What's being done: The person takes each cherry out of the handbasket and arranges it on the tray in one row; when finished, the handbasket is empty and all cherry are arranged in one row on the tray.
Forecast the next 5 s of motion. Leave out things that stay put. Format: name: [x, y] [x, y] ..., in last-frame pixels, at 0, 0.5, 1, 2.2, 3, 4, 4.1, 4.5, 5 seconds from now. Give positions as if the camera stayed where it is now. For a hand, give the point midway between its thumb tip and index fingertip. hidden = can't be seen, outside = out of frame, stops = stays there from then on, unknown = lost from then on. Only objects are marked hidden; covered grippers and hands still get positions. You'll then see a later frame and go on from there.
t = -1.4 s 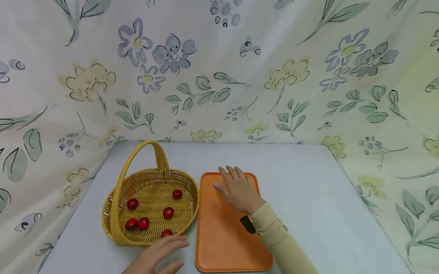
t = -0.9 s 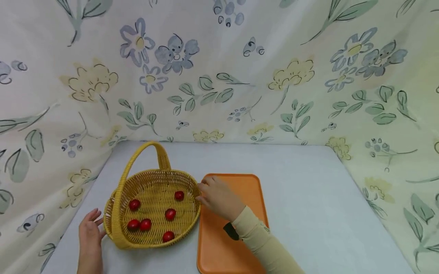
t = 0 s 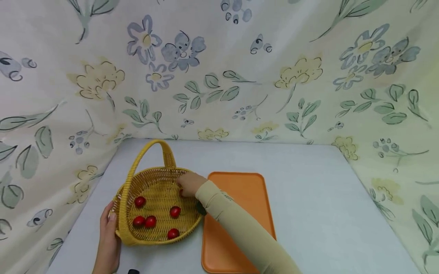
red cherry: [184, 191] [184, 188] [184, 184] [212, 186] stops
right hand: [181, 193] [179, 195] [184, 188] [211, 187] [209, 181] [173, 211] [174, 211] [172, 212] [170, 212]

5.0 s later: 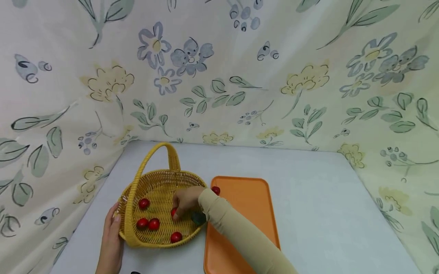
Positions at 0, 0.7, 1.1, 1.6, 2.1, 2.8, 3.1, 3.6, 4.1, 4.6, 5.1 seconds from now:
red cherry: [174, 213] [222, 181] [230, 182] [226, 188] [226, 191] stops
red cherry: [143, 204] [143, 204] [143, 204] [143, 204] [143, 204] [143, 204] [143, 204] [143, 204] [143, 204] [143, 203] [158, 188]
right hand: [174, 215] [217, 184] [226, 183] [224, 189] [222, 193] [223, 193] [223, 193] [188, 178] [147, 198] [142, 206] [154, 191]

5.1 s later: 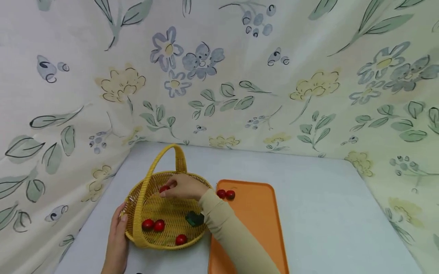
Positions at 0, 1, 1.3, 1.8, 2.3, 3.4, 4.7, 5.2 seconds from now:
red cherry: [165, 190] [242, 187] [241, 192] stops
red cherry: [159, 225] [159, 225] [159, 225] [159, 225] [159, 225] [159, 225] [201, 190] [254, 185]
right hand: [161, 192] [241, 188] [240, 193] [238, 198] [239, 197] [160, 214] [200, 191] [252, 185]

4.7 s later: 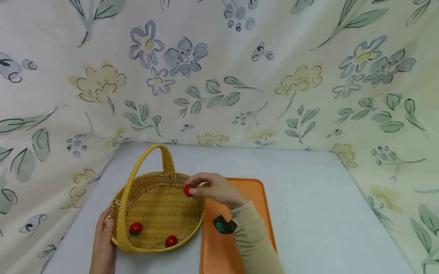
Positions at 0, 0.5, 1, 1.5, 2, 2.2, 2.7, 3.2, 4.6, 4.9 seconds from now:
red cherry: [189, 190] [242, 182] [240, 191] stops
red cherry: [136, 228] [136, 228] [136, 228] [136, 228] [136, 228] [136, 228] [136, 228] [136, 228] [170, 201] [232, 192]
right hand: [187, 191] [240, 182] [237, 192] [235, 194] [235, 190] [225, 188] [167, 204] [143, 221] [166, 205] [227, 193]

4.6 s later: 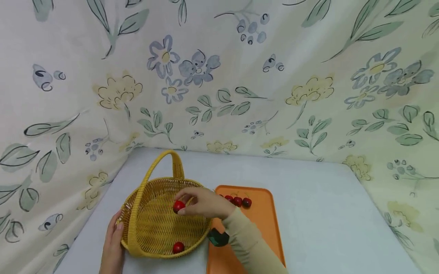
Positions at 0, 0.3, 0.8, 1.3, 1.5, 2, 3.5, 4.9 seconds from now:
red cherry: [179, 206] [240, 200] [258, 202] stops
red cherry: [178, 247] [178, 247] [178, 247] [178, 247] [178, 247] [178, 247] [178, 247] [211, 215]
right hand: [176, 210] [236, 201] [258, 203] [255, 204] [255, 204] [256, 201] [171, 234] [207, 219]

